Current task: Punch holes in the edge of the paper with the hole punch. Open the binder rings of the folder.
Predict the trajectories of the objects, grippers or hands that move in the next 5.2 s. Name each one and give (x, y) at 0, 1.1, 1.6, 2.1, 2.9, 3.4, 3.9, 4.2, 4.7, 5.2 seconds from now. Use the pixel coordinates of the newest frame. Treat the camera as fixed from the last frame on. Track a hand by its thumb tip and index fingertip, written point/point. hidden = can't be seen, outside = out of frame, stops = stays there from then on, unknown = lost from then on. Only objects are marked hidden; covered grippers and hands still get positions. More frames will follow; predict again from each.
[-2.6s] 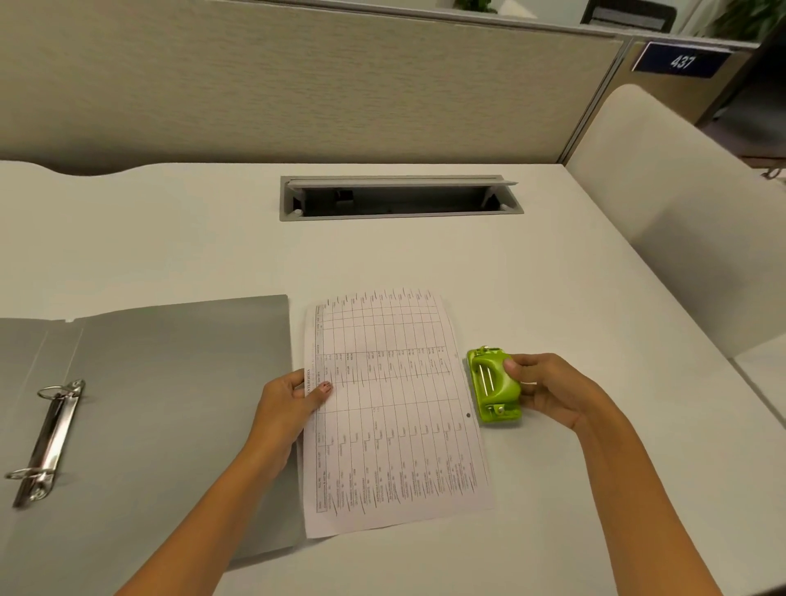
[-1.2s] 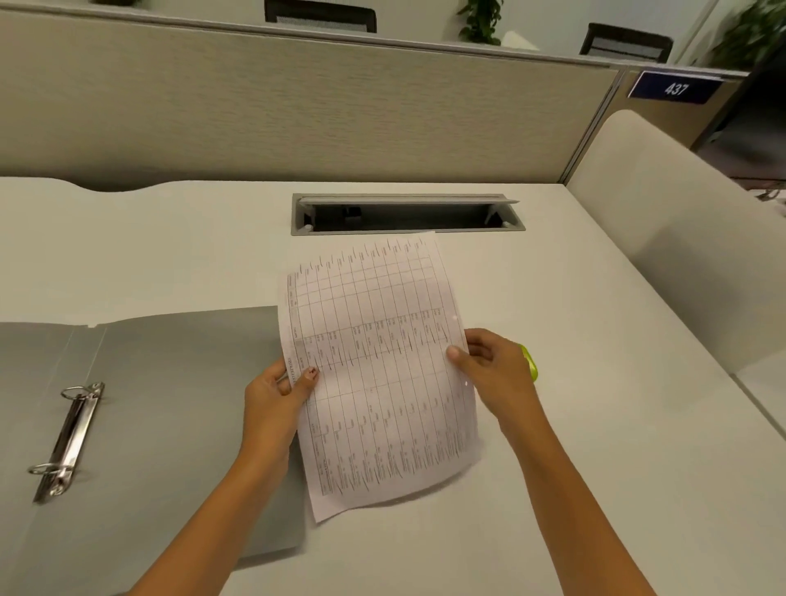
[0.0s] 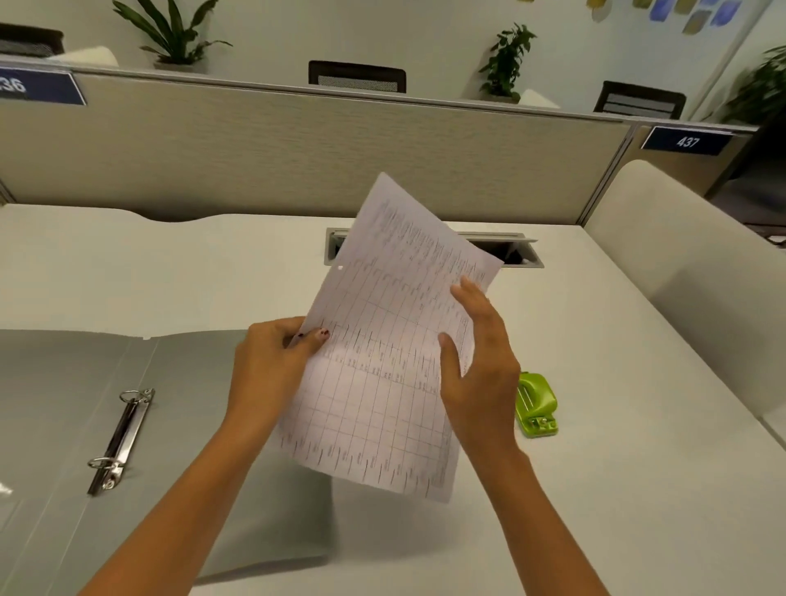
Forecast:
printed paper sheets: (384, 347) (418, 430) (418, 434) (423, 426) stops
gray ring binder: (123, 449) (123, 449) (123, 449) (123, 449) (123, 449) (138, 450) (131, 453) (124, 453) (110, 454) (102, 455)
left hand: (326, 325)/(326, 317) (355, 419)/(348, 423) (356, 423)/(343, 424) (286, 435)/(289, 435) (56, 472)/(60, 461) (94, 458)/(98, 457) (108, 456)/(111, 462) (103, 457)/(101, 460) (101, 461)/(99, 459) (95, 462)/(100, 460)
right hand: (437, 330)/(458, 286) (483, 410)/(486, 399) (479, 418)/(498, 398) (398, 411)/(399, 390) (151, 475)/(143, 464) (91, 465)/(106, 461) (100, 459)/(102, 463) (113, 451)/(106, 469) (111, 451)/(97, 470) (118, 457)/(111, 467)

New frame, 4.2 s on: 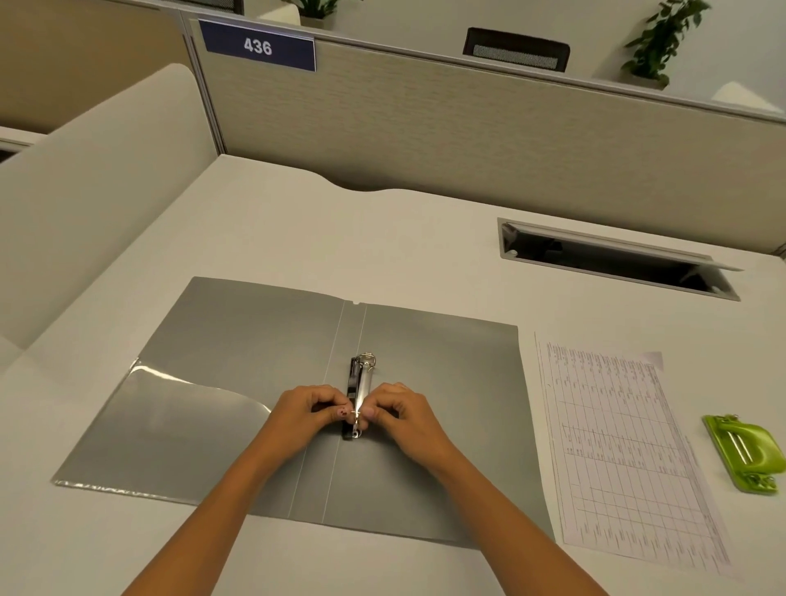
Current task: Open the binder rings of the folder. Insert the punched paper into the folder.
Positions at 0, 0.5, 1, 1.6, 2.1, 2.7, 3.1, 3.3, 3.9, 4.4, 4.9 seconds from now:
printed paper sheets: (624, 447) (624, 447) (624, 447) (624, 447) (624, 447) (607, 442) (610, 445) (606, 439) (637, 399) (505, 350) (473, 368)
left hand: (348, 408)/(360, 413) (344, 411)/(357, 412) (341, 411)/(352, 412) (323, 403)/(334, 397) (508, 483)/(520, 468) (619, 555)/(571, 473) (629, 573)/(570, 469) (633, 578)/(569, 470) (565, 456)/(553, 449) (459, 398)/(448, 373) (358, 372)/(359, 361)
right hand: (360, 406)/(354, 420) (361, 406)/(359, 422) (365, 412)/(360, 420) (414, 404)/(411, 411) (588, 441)/(584, 436) (704, 520)/(746, 524) (697, 492)/(720, 509) (682, 465)/(687, 484) (710, 444)/(744, 426) (609, 434)/(628, 414) (552, 406)/(552, 396)

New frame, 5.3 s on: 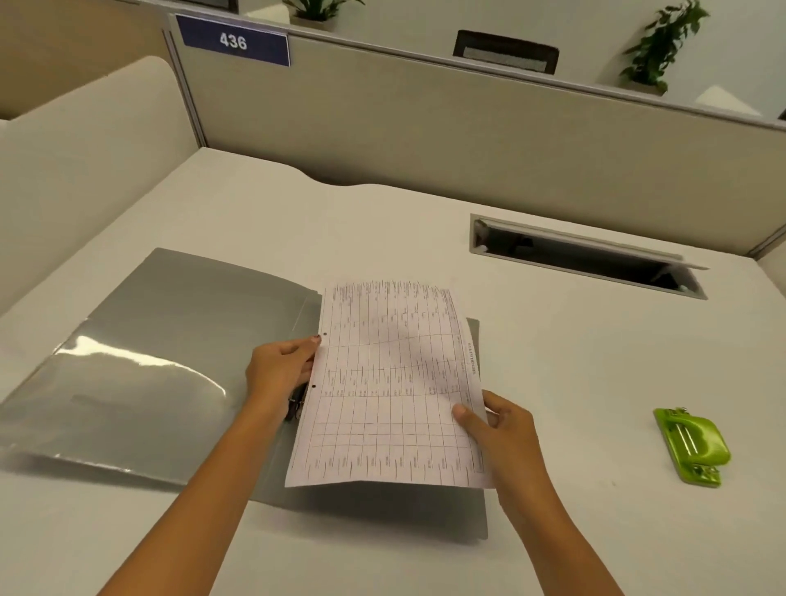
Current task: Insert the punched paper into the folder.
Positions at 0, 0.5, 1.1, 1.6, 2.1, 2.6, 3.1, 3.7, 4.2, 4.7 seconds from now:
printed paper sheets: (391, 383) (389, 394) (395, 399) (392, 404) (388, 414) (386, 416) (391, 416) (383, 410) stops
left hand: (317, 339)/(315, 340) (324, 342)/(319, 345) (311, 349)/(308, 342) (306, 384)/(306, 394) (304, 395)/(307, 406) (307, 406)/(309, 411) (315, 414)/(315, 412) (301, 400)/(279, 391) (325, 399)/(282, 364) (326, 399)/(280, 367)
right hand: (453, 399)/(458, 391) (452, 410)/(453, 397) (457, 420)/(460, 407) (453, 429)/(456, 416) (444, 437)/(446, 418) (442, 436)/(444, 420) (448, 440)/(449, 422) (379, 406)/(395, 364) (328, 415)/(352, 366) (349, 409)/(390, 366)

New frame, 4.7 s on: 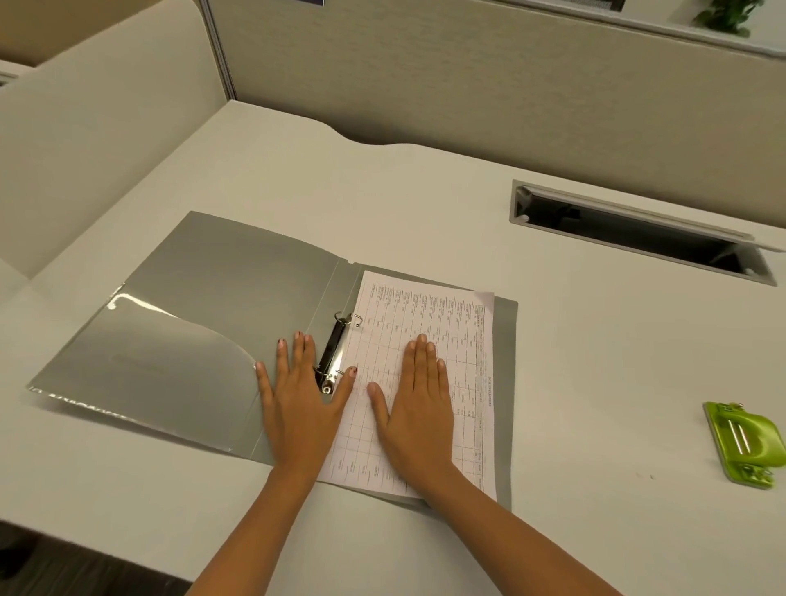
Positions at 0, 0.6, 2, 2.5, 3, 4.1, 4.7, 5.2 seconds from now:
printed paper sheets: (418, 383) (412, 385) (415, 398) stops
left hand: (354, 370)/(308, 334) (324, 364)/(312, 334) (325, 366)/(313, 335) (338, 371)/(316, 333) (355, 375)/(315, 333) (333, 346)/(323, 339) (334, 341)/(337, 340) (350, 331)/(354, 310)
right hand: (376, 381)/(420, 340) (334, 485)/(326, 415) (497, 320)/(508, 308) (497, 324)/(505, 315) (497, 325)/(504, 317) (484, 338)/(484, 308) (365, 375)/(385, 331) (365, 374)/(386, 332)

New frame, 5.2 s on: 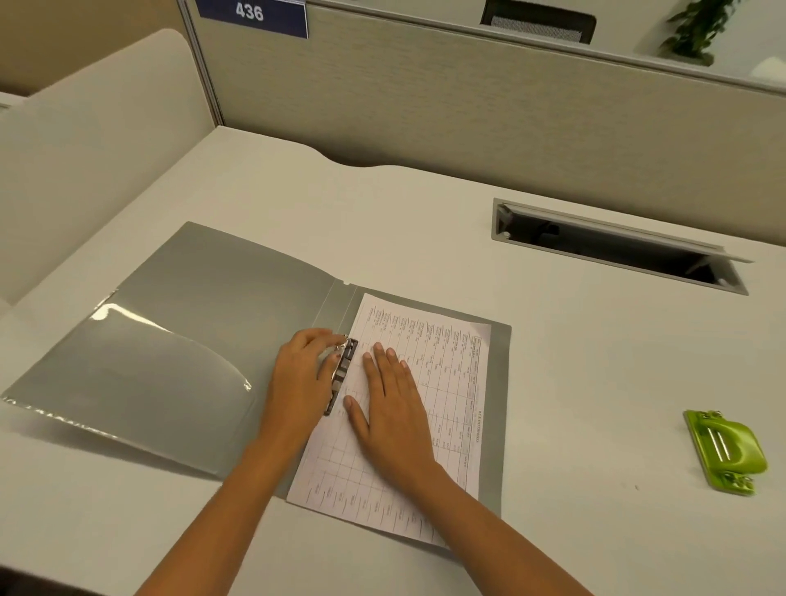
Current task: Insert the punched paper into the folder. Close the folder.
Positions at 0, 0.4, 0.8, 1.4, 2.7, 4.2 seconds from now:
printed paper sheets: (403, 414) (403, 415) (404, 416) (404, 415) (444, 399) (467, 401)
gray ring binder: (307, 377) (308, 379) (308, 378) (308, 378) (345, 380) (365, 391)
left hand: (334, 350)/(339, 329) (326, 418)/(357, 332) (338, 414)/(352, 325) (341, 409)/(350, 331) (390, 403)/(369, 326) (464, 392)/(467, 385)
right hand: (351, 393)/(371, 350) (350, 393)/(371, 348) (350, 393)/(371, 348) (351, 393)/(371, 348) (509, 401)/(509, 387) (536, 424)/(530, 410)

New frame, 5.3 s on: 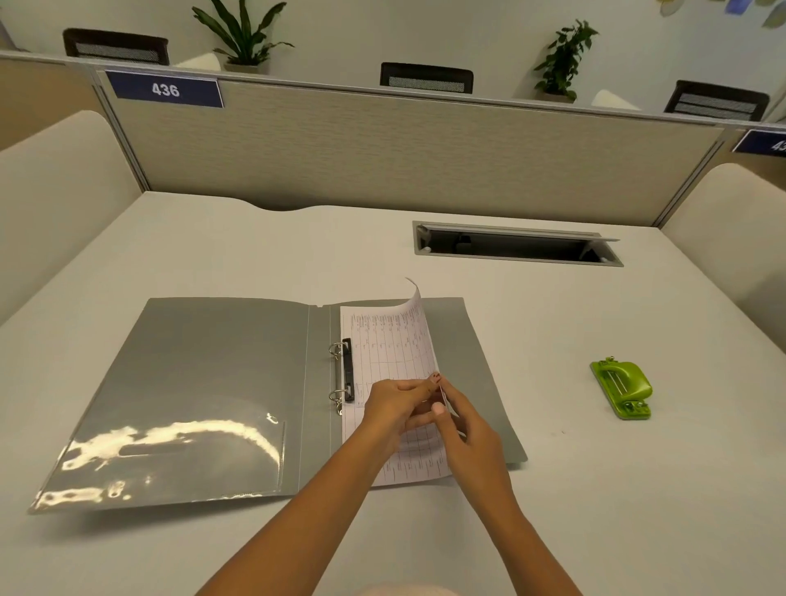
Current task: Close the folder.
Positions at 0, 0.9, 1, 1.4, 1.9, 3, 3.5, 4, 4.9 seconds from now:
printed paper sheets: (393, 369) (395, 385) (374, 387) (360, 394) (369, 389) (371, 375) (354, 382) (367, 380) (360, 399)
left hand: (439, 377)/(442, 384) (297, 355)/(300, 359) (248, 359)/(252, 364) (212, 395)/(211, 400) (255, 385)/(246, 369) (362, 399)/(368, 392) (322, 378)/(325, 380) (357, 392)/(356, 388) (208, 410)/(205, 414)
right hand: (435, 402)/(441, 371) (488, 407)/(491, 392) (491, 406)/(491, 392) (488, 411)/(489, 396) (455, 382)/(457, 371) (365, 428)/(372, 389) (397, 398)/(422, 369) (347, 419)/(391, 363) (481, 401)/(472, 387)

